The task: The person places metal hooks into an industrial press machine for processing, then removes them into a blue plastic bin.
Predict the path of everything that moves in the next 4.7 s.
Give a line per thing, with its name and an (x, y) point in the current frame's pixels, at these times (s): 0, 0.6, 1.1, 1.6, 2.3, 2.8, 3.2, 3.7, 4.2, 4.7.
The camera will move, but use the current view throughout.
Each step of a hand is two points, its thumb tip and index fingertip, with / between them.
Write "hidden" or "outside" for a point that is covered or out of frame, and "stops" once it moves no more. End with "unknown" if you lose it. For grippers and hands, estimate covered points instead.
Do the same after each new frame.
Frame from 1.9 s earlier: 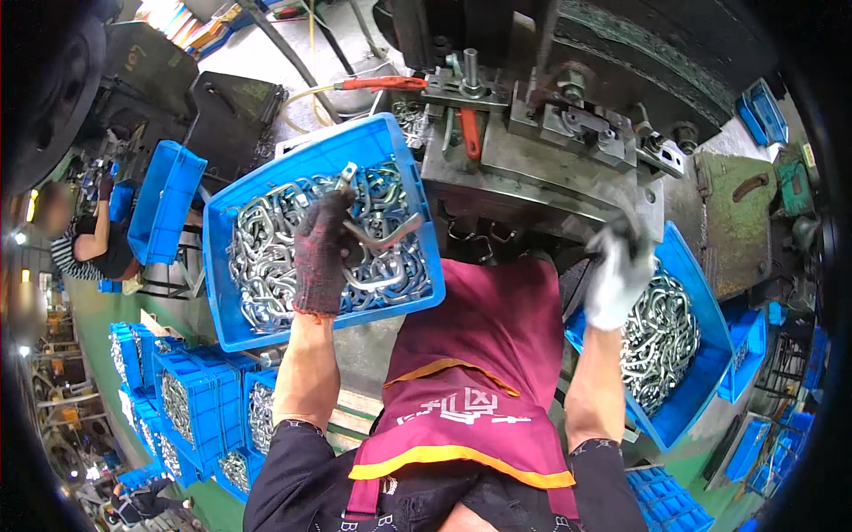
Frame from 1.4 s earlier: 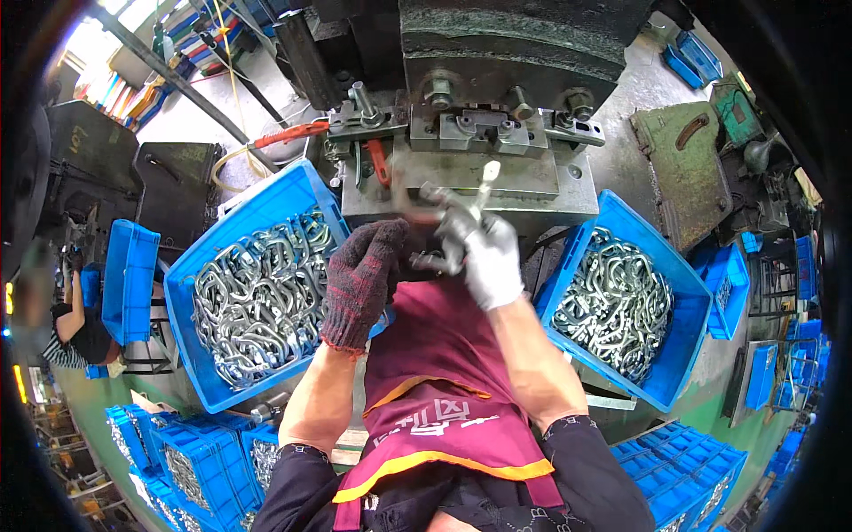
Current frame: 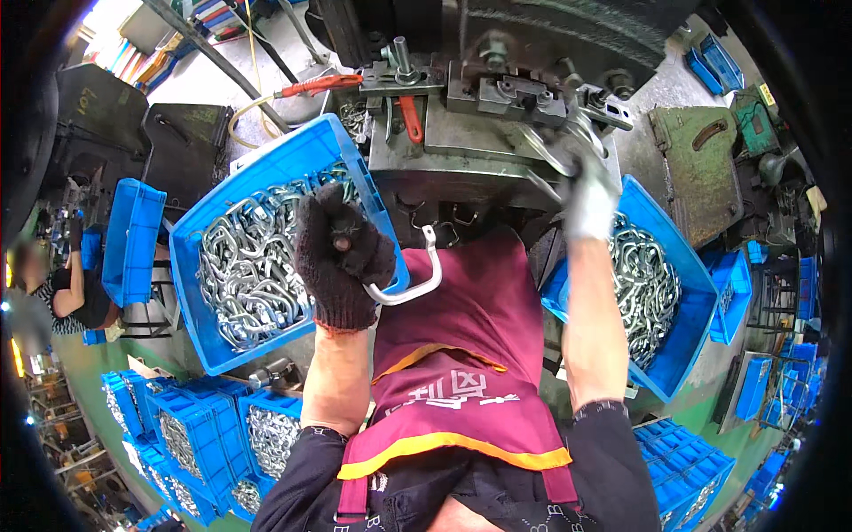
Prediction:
silver U-shaped metal hook: (415, 290) (523, 176) (519, 106) (580, 170) hidden hidden hidden hidden hidden hidden
silver U-shaped metal hook: hidden hidden hidden hidden (406, 244) (419, 273) (507, 157) (522, 107) (579, 225) (569, 162)
silver U-shaped metal hook: hidden hidden hidden (335, 251) (360, 202) (395, 221) (360, 216) (398, 219) (437, 202) (521, 131)
left hand: (303, 205)/(337, 185) (376, 209)/(348, 174) (357, 253)/(349, 241) (275, 230)/(287, 221) (336, 236)/(340, 214) (352, 270)/(359, 250) (323, 257)/(325, 236) (358, 258)/(358, 239) (389, 244)/(395, 224) (354, 215)/(342, 181)
right hand: (573, 171)/(576, 155) (533, 168)/(520, 182) (524, 98)/(516, 109) (563, 170)/(562, 148) (401, 232)/(390, 276) (416, 247)/(407, 295) (504, 166)/(511, 173) (530, 100)/(521, 119) (588, 216)/(581, 198) (535, 125)/(527, 132)

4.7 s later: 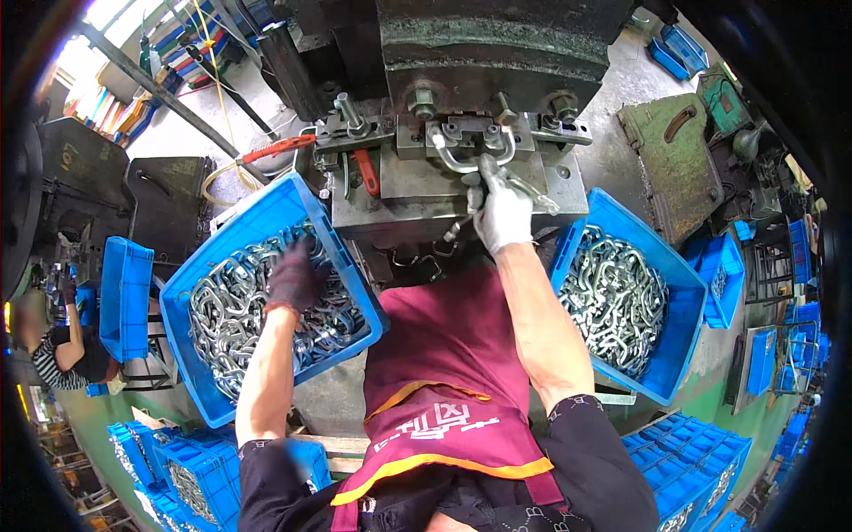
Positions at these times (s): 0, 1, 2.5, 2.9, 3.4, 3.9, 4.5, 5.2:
silver U-shaped metal hook: (471, 168) (619, 246) hidden hidden hidden hidden hidden hidden
silver U-shaped metal hook: hidden (319, 321) (470, 144) hidden hidden hidden hidden hidden
silver U-shaped metal hook: hidden (309, 299) (371, 244) (444, 239) (469, 170) (470, 141) hidden hidden
silver U-shaped metal hook: hidden (259, 273) (303, 251) (368, 234) (319, 254) (327, 289) (462, 270) (473, 150)
left hand: (327, 269)/(312, 237) (266, 285)/(280, 281) (315, 255)/(327, 250) (388, 235)/(397, 231) (321, 248)/(339, 242) (330, 279)/(335, 267) (466, 295)/(468, 279) (340, 280)/(336, 280)
right hand: (485, 159)/(478, 167) (610, 266)/(617, 252) (481, 139)/(475, 146) (480, 247)/(480, 237) (476, 166)/(463, 180) (475, 134)/(474, 135) (480, 306)/(485, 284) (462, 139)/(443, 159)

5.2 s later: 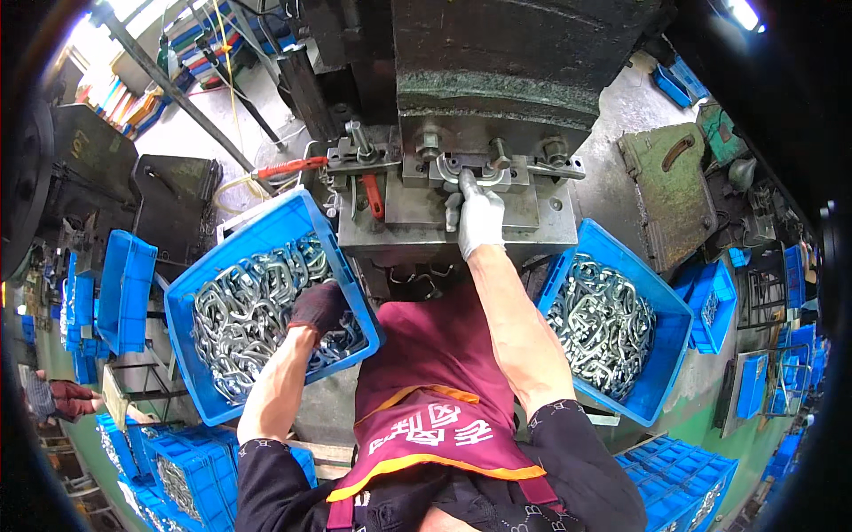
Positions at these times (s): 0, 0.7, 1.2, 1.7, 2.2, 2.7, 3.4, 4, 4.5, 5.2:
silver U-shaped metal hook: hidden (380, 286) (446, 302) (466, 179) (455, 175) (574, 276) hidden hidden hidden hidden
silver U-shaped metal hook: hidden hidden hidden hidden hidden (316, 309) (472, 198) (468, 177) hidden hidden
silver U-shaped metal hook: hidden hidden hidden hidden hidden hidden hidden hidden (272, 311) (375, 304)
left hand: (341, 294)/(337, 294) (364, 335)/(364, 319) (399, 340)/(411, 326) (311, 343)/(302, 314) (298, 324)/(286, 313) (287, 309)/(296, 302) (315, 289)/(288, 268) (302, 287)/(291, 288) (271, 326)/(268, 315) (349, 323)/(355, 304)
right hand: (463, 169)/(445, 188) (541, 283)/(517, 289) (453, 304)/(439, 298) (471, 177)/(455, 198) (450, 170)/(444, 189) (564, 286)/(558, 279) (472, 195)/(465, 212) (473, 170)/(467, 183) (580, 284)/(571, 282) (397, 311)/(388, 279)

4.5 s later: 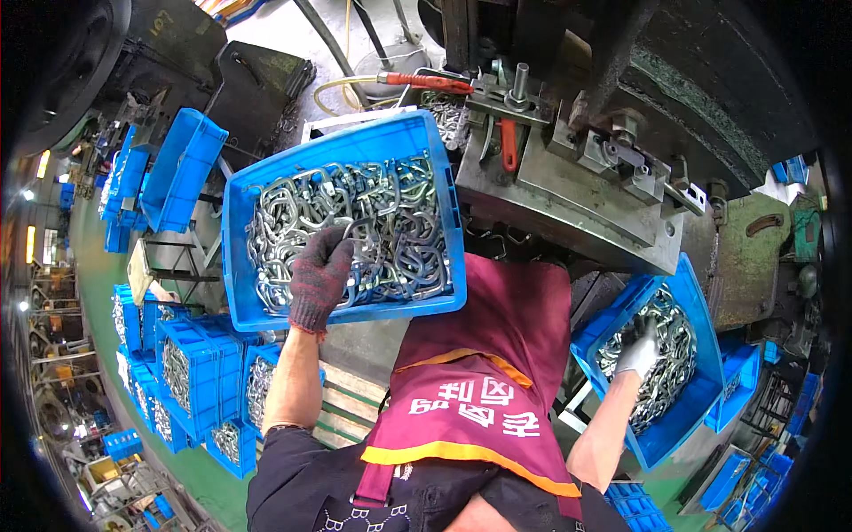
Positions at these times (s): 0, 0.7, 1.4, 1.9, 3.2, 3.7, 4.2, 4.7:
silver U-shaped metal hook: (354, 229) (488, 262) (608, 172) (619, 193) hidden hidden hidden hidden
silver U-shaped metal hook: hidden hidden hidden (385, 249) (430, 250) (442, 261) (506, 211) (603, 173)
silver U-shaped metal hook: hidden hidden hidden hidden (432, 190) (455, 193) (484, 206) (391, 235)
silver U-shaped metal hook: hidden hidden hidden (364, 190) (396, 200) (408, 199) (450, 212) (384, 176)
left hand: (348, 245)/(347, 232) (455, 274)/(472, 257) (409, 262)/(398, 239) (371, 208)/(375, 206) (419, 217)/(418, 216) (434, 216)/(436, 221) (468, 229)/(466, 225) (379, 199)/(386, 204)
right hand: (652, 312)/(642, 306) (503, 277)/(507, 241) (610, 163)/(592, 177) (631, 193)/(622, 192) (433, 265)/(441, 254) (449, 231)/(438, 229) (486, 220)/(473, 219) (612, 172)/(595, 190)

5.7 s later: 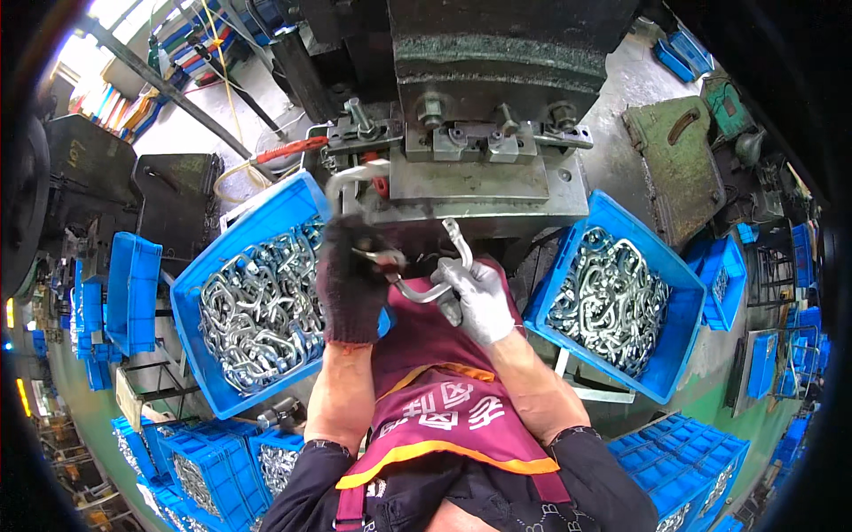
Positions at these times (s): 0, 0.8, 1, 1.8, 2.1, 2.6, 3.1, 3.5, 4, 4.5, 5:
silver U-shaped metal hook: (437, 291) (479, 151) (493, 155) hidden hidden hidden hidden hidden hidden hidden hidden
silver U-shaped metal hook: (337, 193) (335, 242) (370, 240) (484, 194) (480, 155) (489, 156) hidden hidden hidden hidden hidden
silver U-shaped metal hook: hidden hidden hidden hidden hidden (279, 262) (365, 274) (461, 226) (476, 151) (534, 182) hidden
silver U-shaped metal hook: hidden hidden hidden hidden hidden hidden hidden hidden (364, 277) (408, 267) (469, 244)
left hand: (324, 224)/(350, 223) (346, 265)/(357, 260) (378, 270)/(385, 261) (326, 265)/(306, 242) (315, 255)/(303, 238) (277, 283)/(272, 263) (341, 292)/(347, 263) (286, 264)/(294, 256) (338, 300)/(343, 287) (378, 317)/(385, 300) (331, 235)/(319, 214)
right hand: (446, 264)/(436, 279) (485, 143)/(479, 155) (498, 157)/(495, 157) (487, 191)/(479, 199) (479, 148)/(472, 167) (508, 153)/(496, 165) (391, 288)/(390, 273) (450, 242)/(457, 250) (476, 141)/(466, 160) (531, 219)/(531, 195) (479, 247)/(478, 247)

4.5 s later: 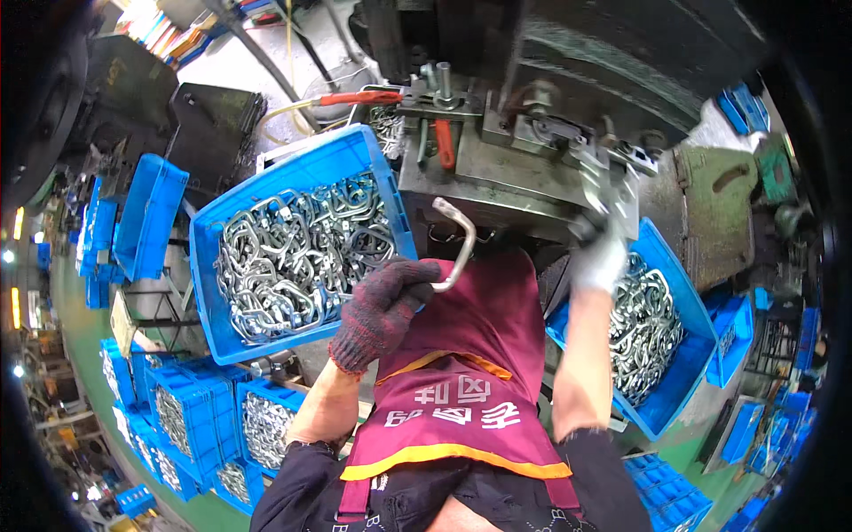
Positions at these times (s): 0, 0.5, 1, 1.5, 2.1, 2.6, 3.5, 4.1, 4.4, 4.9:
silver U-shaped metal hook: (466, 247) (529, 239) (555, 154) (607, 224) hidden hidden hidden hidden hidden hidden
silver U-shaped metal hook: hidden hidden hidden (378, 254) (550, 174) (559, 151) (564, 285) (563, 211) (555, 204) (550, 197)
silver U-shaped metal hook: hidden hidden hidden hidden hidden hidden (395, 244) (555, 165) (558, 154) (561, 155)
left hand: (423, 291)/(435, 275) (386, 194)/(378, 170) (372, 227)/(369, 219) (332, 239)/(347, 230) (392, 246)/(378, 228) (380, 271)/(375, 258) (359, 277)/(367, 259) (378, 260)/(369, 224) (385, 265)/(369, 251) (342, 245)/(342, 248)
right hand: (587, 231)/(593, 209) (539, 245)/(537, 245) (557, 140)/(538, 159) (610, 229)/(603, 223) (549, 172)/(536, 175) (562, 147)/(549, 155) (567, 262)/(579, 246) (550, 168)/(543, 181) (559, 149)/(543, 164) (561, 143)/(549, 157)

